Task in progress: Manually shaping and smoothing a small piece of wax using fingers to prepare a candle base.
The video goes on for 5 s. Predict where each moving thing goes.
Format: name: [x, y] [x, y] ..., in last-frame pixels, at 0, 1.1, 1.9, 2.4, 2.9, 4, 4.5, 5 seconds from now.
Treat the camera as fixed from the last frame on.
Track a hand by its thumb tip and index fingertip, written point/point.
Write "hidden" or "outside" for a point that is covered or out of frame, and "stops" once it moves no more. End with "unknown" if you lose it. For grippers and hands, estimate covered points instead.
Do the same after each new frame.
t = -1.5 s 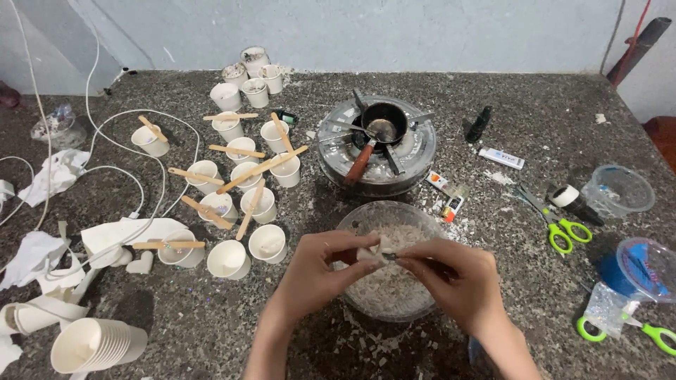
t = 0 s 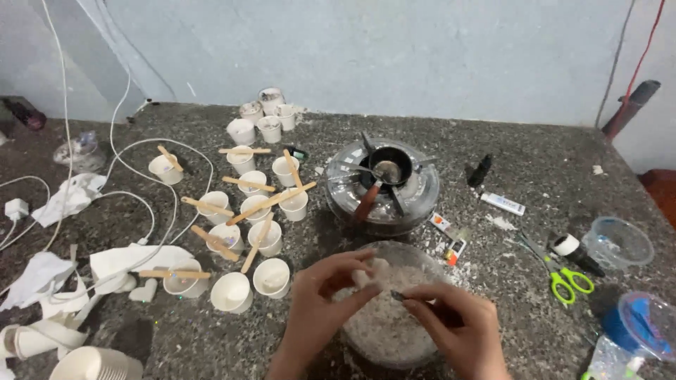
small white wax piece: [371, 275] [381, 288] [381, 304] [377, 294] [377, 300] [372, 300] [375, 301] [368, 295]
small metal blade: [398, 296] [394, 309] [404, 288] [390, 313] [396, 300] [413, 285] [391, 305] [418, 281]
left hand: [378, 286]/[373, 271] [386, 306]/[378, 284] [390, 321]/[380, 305] [381, 312]/[374, 291] [385, 316]/[378, 299] [379, 317]/[371, 301] [384, 318]/[377, 302] [375, 311]/[365, 301]
right hand: [408, 304]/[405, 298] [403, 317]/[401, 307] [417, 299]/[415, 296] [398, 324]/[397, 314] [405, 310]/[407, 300] [421, 301]/[425, 294] [398, 317]/[402, 304] [428, 291]/[431, 288]

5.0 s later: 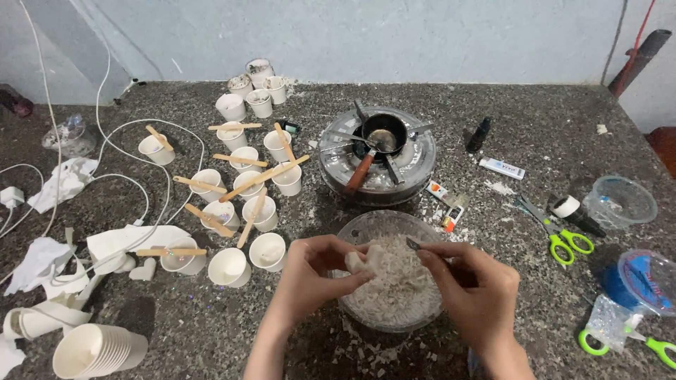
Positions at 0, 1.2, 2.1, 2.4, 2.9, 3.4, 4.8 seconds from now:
small white wax piece: [363, 261] [379, 284] [371, 264] [368, 257] [370, 266] stops
small metal blade: [413, 245] [419, 244] [392, 254] [383, 272] [407, 243] [385, 266] [388, 261]
left hand: [370, 276]/[361, 267] [385, 302]/[385, 279] [377, 285]/[374, 269] [374, 275]/[366, 264] [375, 287]/[370, 273] [377, 281]/[370, 270] [377, 282]/[372, 267]
right hand: [423, 254]/[426, 251] [424, 253]/[428, 247] [405, 264]/[404, 257] [391, 281]/[392, 278] [418, 258]/[422, 250] [394, 274]/[395, 266] [397, 271]/[399, 264]

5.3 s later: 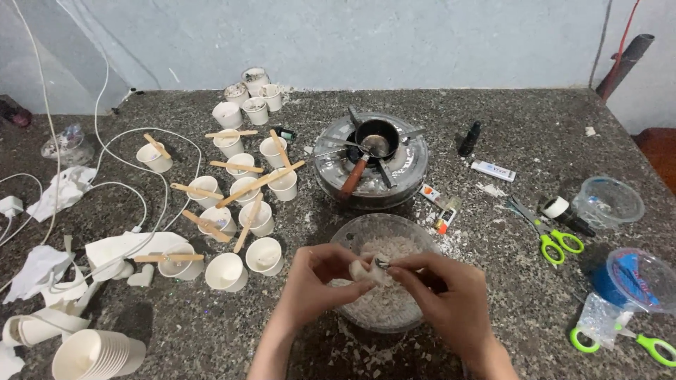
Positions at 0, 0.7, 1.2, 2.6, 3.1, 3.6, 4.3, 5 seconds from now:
small white wax piece: [367, 270] [366, 268] [362, 250] [361, 257] [366, 263] [365, 266] [363, 257] [364, 251]
small metal blade: [382, 264] [381, 267] [394, 251] [381, 266] [384, 265] [384, 267] [400, 246] [383, 263]
left hand: [375, 287]/[369, 273] [373, 285]/[369, 270] [368, 265]/[364, 258] [374, 263]/[372, 249] [376, 269]/[376, 252] [379, 274]/[377, 253] [372, 263]/[374, 254] [376, 272]/[367, 234]
right hand: [391, 275]/[392, 266] [388, 276]/[391, 268] [405, 259]/[394, 260] [390, 278]/[392, 269] [395, 278]/[393, 269] [395, 279]/[393, 272] [410, 260]/[406, 257] [392, 273]/[389, 266]

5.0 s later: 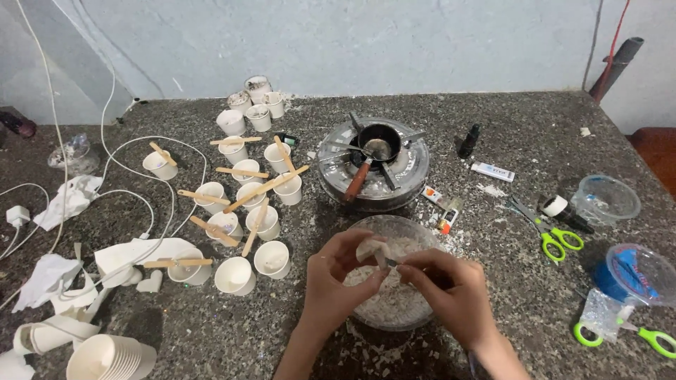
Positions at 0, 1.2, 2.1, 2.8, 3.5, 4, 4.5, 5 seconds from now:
small white wax piece: [373, 251] [374, 257] [380, 268] [375, 263] stops
small metal blade: [392, 263] [392, 268] [395, 256] [389, 266] [388, 265] [381, 276] stops
left hand: [386, 271]/[376, 234] [387, 278]/[383, 243] [387, 288]/[386, 249] [384, 290]/[384, 249] [384, 284]/[383, 248] [379, 285]/[364, 253] [378, 283]/[365, 256] [379, 283]/[370, 254]
right hand: [401, 272]/[397, 265] [403, 278]/[400, 272] [405, 269]/[405, 258] [397, 275]/[398, 264] [400, 277]/[399, 265] [392, 285]/[392, 275] stops

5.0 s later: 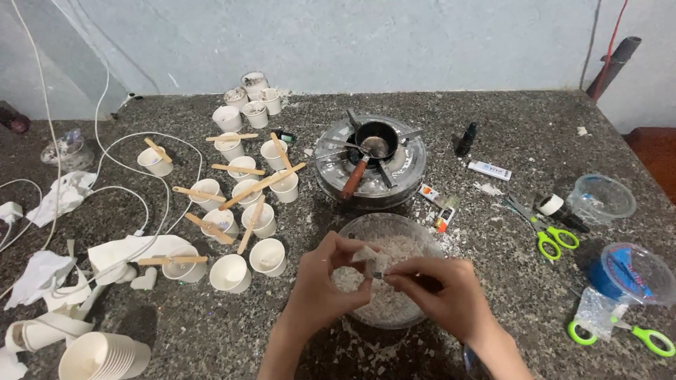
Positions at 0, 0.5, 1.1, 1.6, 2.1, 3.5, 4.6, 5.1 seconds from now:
small white wax piece: [369, 259] [371, 261] [371, 260] [367, 266] [360, 245] [386, 262] [377, 254] [381, 260]
small metal blade: [378, 275] [381, 276] [379, 274] [380, 273] [386, 257] [402, 252] [386, 272] [389, 263]
left hand: [374, 281]/[366, 252] [377, 284]/[368, 253] [376, 281]/[369, 254] [374, 293]/[368, 263] [369, 263]/[363, 229] [383, 278]/[381, 260] [376, 268]/[374, 255] [381, 274]/[380, 259]
right hand: [389, 283]/[387, 277] [391, 282]/[387, 278] [389, 279]/[386, 272] [387, 282]/[386, 274] [397, 266]/[393, 258] [411, 263]/[409, 258] [393, 283]/[393, 278] [397, 273]/[398, 263]

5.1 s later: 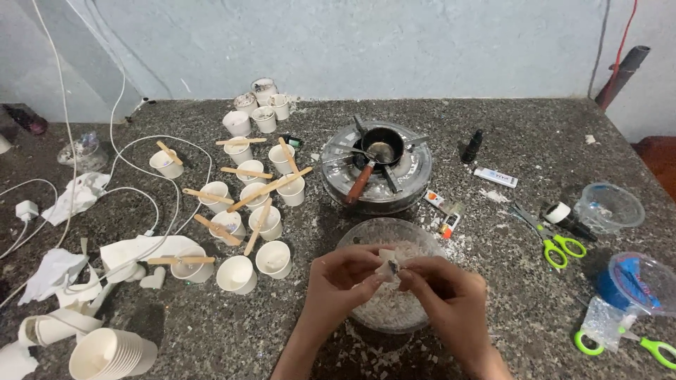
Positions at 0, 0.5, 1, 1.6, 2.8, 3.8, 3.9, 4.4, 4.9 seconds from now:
small white wax piece: [386, 264] [393, 271] [381, 260] [379, 254] [376, 254] [378, 257] stops
small metal blade: [393, 267] [411, 255] [390, 273] [392, 267] [385, 275] [384, 276] [382, 276] [386, 279] [382, 282]
left hand: [385, 278]/[385, 262] [388, 291]/[388, 272] [379, 277]/[375, 266] [382, 276]/[372, 266] [381, 275]/[379, 238] [381, 277]/[378, 240] [378, 278]/[374, 241] [384, 284]/[381, 247] [377, 280]/[377, 243]
right hand: [401, 277]/[403, 267] [418, 268]/[414, 259] [395, 281]/[394, 281] [398, 273]/[394, 273] [397, 282]/[389, 273] [396, 284]/[390, 282] [394, 287]/[390, 283] [400, 285]/[396, 288] [393, 289]/[391, 292]

